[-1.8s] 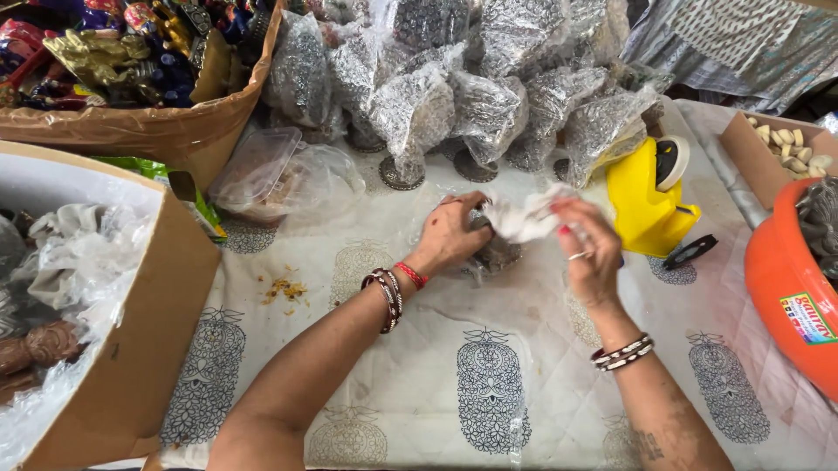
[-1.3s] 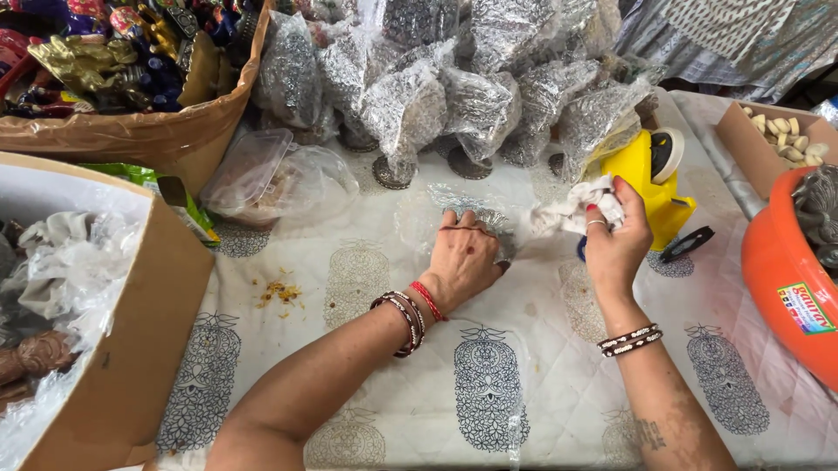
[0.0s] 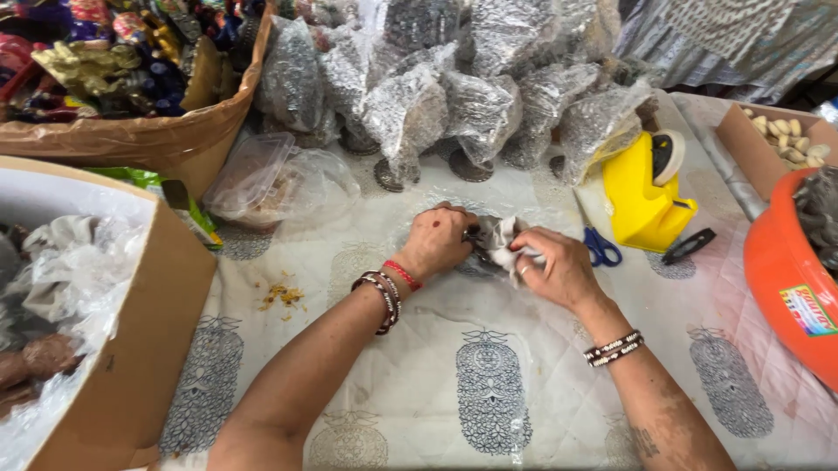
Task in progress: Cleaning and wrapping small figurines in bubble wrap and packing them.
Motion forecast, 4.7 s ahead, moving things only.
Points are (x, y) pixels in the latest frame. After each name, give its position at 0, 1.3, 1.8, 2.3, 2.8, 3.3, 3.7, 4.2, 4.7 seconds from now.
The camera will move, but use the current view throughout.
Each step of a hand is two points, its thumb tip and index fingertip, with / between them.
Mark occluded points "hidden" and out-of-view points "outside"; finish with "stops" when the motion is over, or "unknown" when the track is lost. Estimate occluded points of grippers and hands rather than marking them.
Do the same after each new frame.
white cleaning cloth: (511, 246) (514, 231) (514, 231) (514, 231) (514, 231) (514, 231) (514, 231) (514, 231) (566, 220)
left hand: (467, 241)/(475, 226) (538, 415)/(543, 382) (522, 396)/(520, 395) (525, 401)/(526, 395) (524, 399)/(526, 392) (528, 401)/(527, 395) (530, 417)/(548, 382) (526, 375)/(538, 345) (483, 278)/(470, 244)
right hand: (519, 257)/(517, 247) (371, 301)/(347, 305) (255, 302)/(237, 285) (273, 315)/(256, 308) (282, 302)/(262, 300) (368, 345)/(365, 363) (498, 245)/(484, 241) (538, 226)/(553, 206) (577, 215)/(582, 204)

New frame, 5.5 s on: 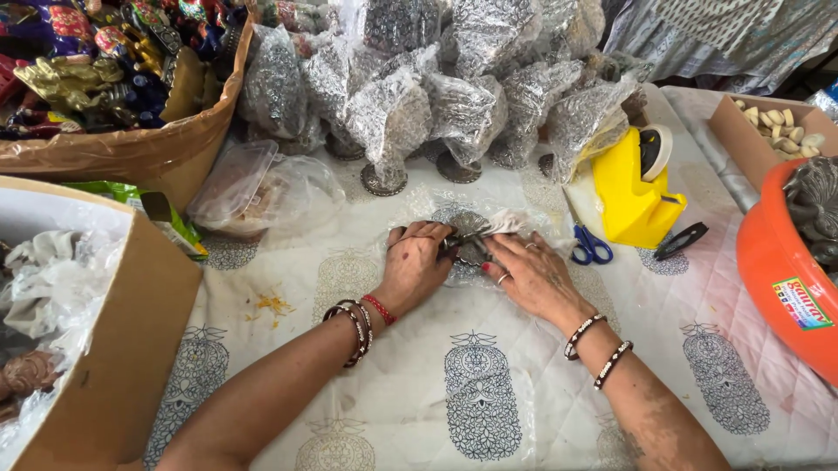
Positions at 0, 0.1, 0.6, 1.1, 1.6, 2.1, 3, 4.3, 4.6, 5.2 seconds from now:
white cleaning cloth: (508, 224) (506, 218) (515, 220) (521, 222) (525, 221) (527, 225) (519, 244) (525, 250) (524, 249) (490, 235)
leaf-shaped metal dish: (467, 241) (467, 238) (471, 239) (474, 240) (475, 239) (476, 241) (490, 249) (461, 233) (462, 228) (477, 260)
left hand: (451, 254)/(452, 230) (452, 252)/(449, 226) (454, 249)/(445, 227) (455, 250)/(446, 229) (455, 249)/(447, 227) (455, 251)/(447, 227) (466, 261)/(472, 237) (430, 219)/(437, 215) (450, 224)/(442, 202) (469, 278)/(486, 250)
right hand: (489, 272)/(486, 241) (492, 279)/(490, 238) (501, 291)/(497, 237) (490, 290)/(503, 236) (496, 288)/(503, 235) (517, 271)/(510, 240) (521, 243)/(518, 225) (534, 236)/(526, 213) (530, 274)/(515, 244) (507, 254)/(498, 226)

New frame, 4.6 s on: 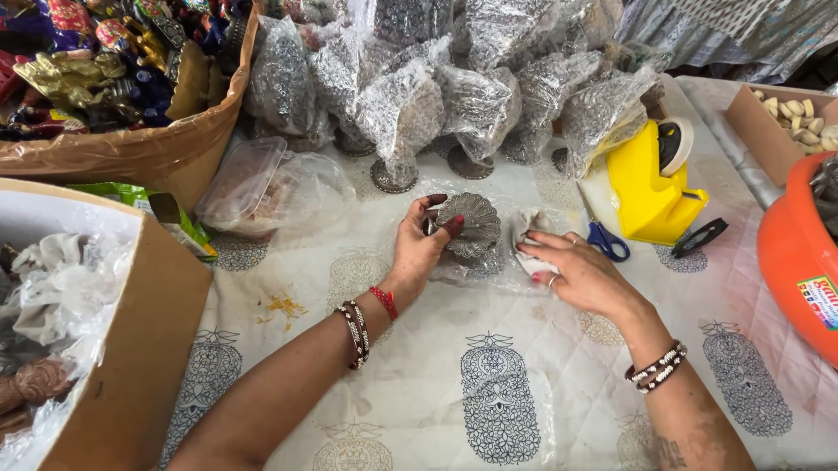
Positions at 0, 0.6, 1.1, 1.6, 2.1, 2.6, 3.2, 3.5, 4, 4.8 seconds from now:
white cleaning cloth: (534, 249) (501, 235) (528, 247) (513, 240) (510, 250) (514, 238) (479, 255) (521, 221) (502, 245) (504, 236)
leaf-shaped metal dish: (469, 226) (485, 260) (493, 245) (494, 264) (480, 220) (483, 220) (483, 224) (481, 222) (488, 263) (482, 229)
left hand: (458, 223)/(449, 200) (477, 278)/(494, 250) (470, 265)/(484, 243) (478, 279)/(498, 251) (468, 234)/(473, 225) (471, 228)/(476, 231) (468, 231)/(471, 231) (469, 236)/(476, 228) (468, 276)/(493, 257) (469, 241)/(478, 231)
right hand: (539, 274)/(524, 244) (517, 254)/(508, 226) (525, 244)/(522, 232) (531, 251)/(519, 227) (517, 250)/(511, 239) (499, 262)/(488, 245) (484, 280)/(470, 270) (524, 247)/(510, 231) (520, 257)/(504, 248) (507, 257)/(500, 245)

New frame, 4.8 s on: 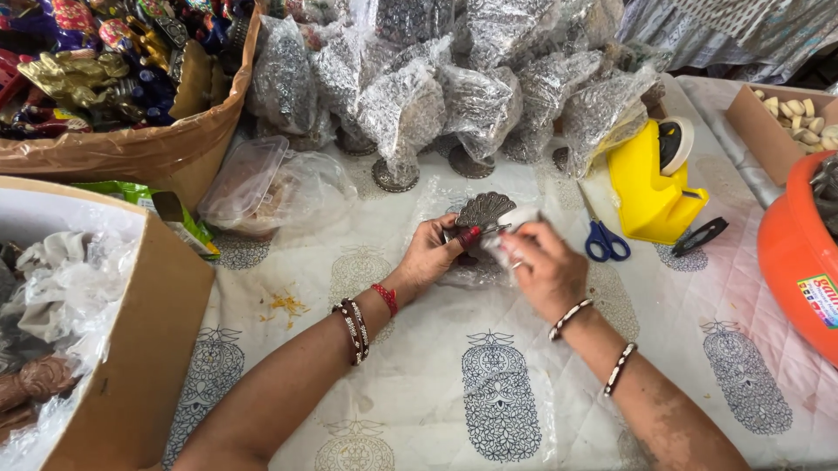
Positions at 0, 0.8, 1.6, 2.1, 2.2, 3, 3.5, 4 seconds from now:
white cleaning cloth: (508, 233) (543, 232) (560, 221) (567, 209) (532, 220) (496, 251) (501, 250) (513, 243)
leaf-shaped metal dish: (486, 225) (498, 239) (503, 250) (500, 241) (504, 259) (490, 222) (491, 223) (494, 265)
left hand: (473, 237)/(482, 227) (481, 246)/(489, 238) (486, 260)/(495, 248) (479, 255)/(490, 241) (475, 270)/(494, 247) (471, 238)/(477, 229) (477, 239)/(482, 231) (479, 275)/(501, 259)
right hand: (511, 254)/(503, 241) (549, 231)/(550, 216) (584, 220)/(584, 208) (576, 225)/(576, 209) (559, 238)/(551, 218) (498, 271)/(489, 255) (503, 265)/(496, 254) (531, 252)/(514, 240)

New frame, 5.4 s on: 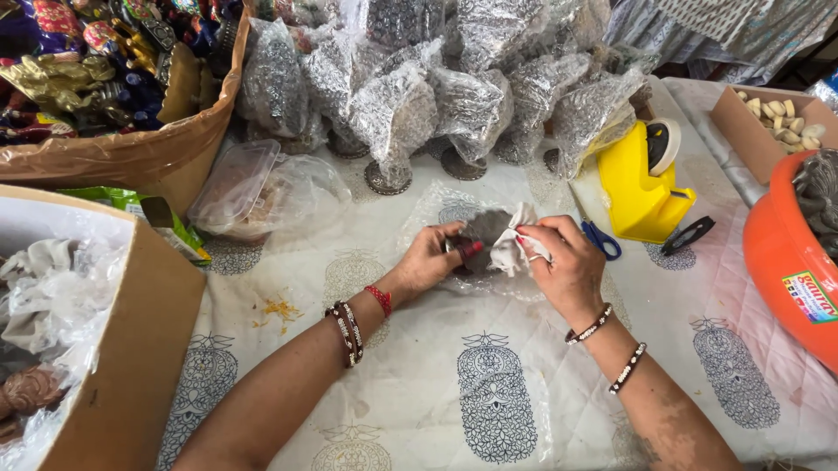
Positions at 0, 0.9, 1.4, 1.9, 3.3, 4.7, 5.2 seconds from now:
white cleaning cloth: (515, 243) (477, 261) (477, 263) (506, 236) (501, 243) (505, 238) (510, 244)
leaf-shaped metal dish: (486, 241) (483, 224) (485, 227) (482, 258) (476, 228) (479, 230) (483, 259)
left hand: (475, 252)/(484, 242) (466, 240)/(472, 228) (471, 241)/(478, 231) (470, 268)/(489, 251) (467, 239)/(473, 229) (471, 240)/(476, 231) (475, 267)/(487, 253)
right hand: (525, 246)/(521, 231) (496, 271)/(479, 258) (492, 268)/(480, 258) (526, 241)/(517, 230) (510, 251)/(501, 238) (510, 245)/(507, 237) (523, 246)/(511, 235)

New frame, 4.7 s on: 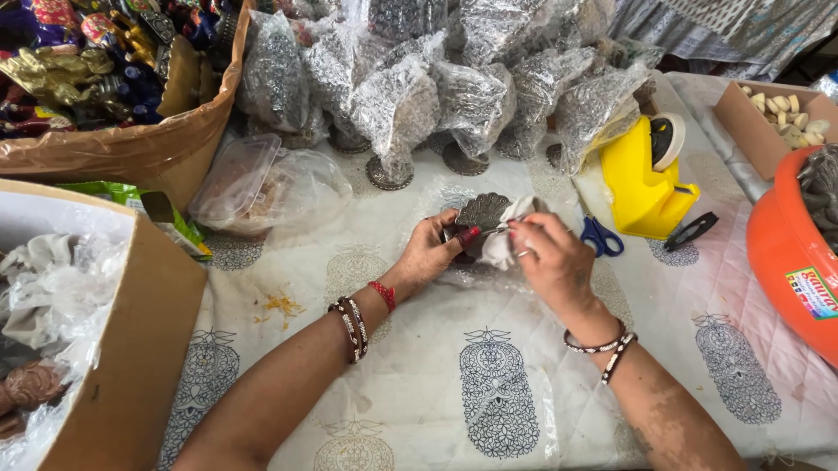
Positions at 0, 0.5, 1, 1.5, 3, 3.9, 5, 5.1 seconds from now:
white cleaning cloth: (508, 233) (514, 238) (488, 246) (498, 238) (497, 248) (534, 254) (516, 210) (496, 229)
leaf-shaped metal dish: (482, 225) (486, 254) (480, 214) (478, 219) (479, 220) (498, 245) (478, 216) (480, 212)
left hand: (474, 235)/(479, 226) (478, 262)/(490, 247) (467, 228)/(472, 220) (470, 232)/(475, 219) (470, 235)/(475, 222) (477, 255)/(491, 236) (466, 228)/(470, 216) (465, 231)/(469, 218)
right hand: (513, 239)/(510, 232) (526, 241)/(515, 230) (488, 266)/(481, 250) (495, 259)/(489, 244) (507, 254)/(497, 241) (522, 239)/(525, 223) (517, 255)/(496, 238) (502, 265)/(482, 255)

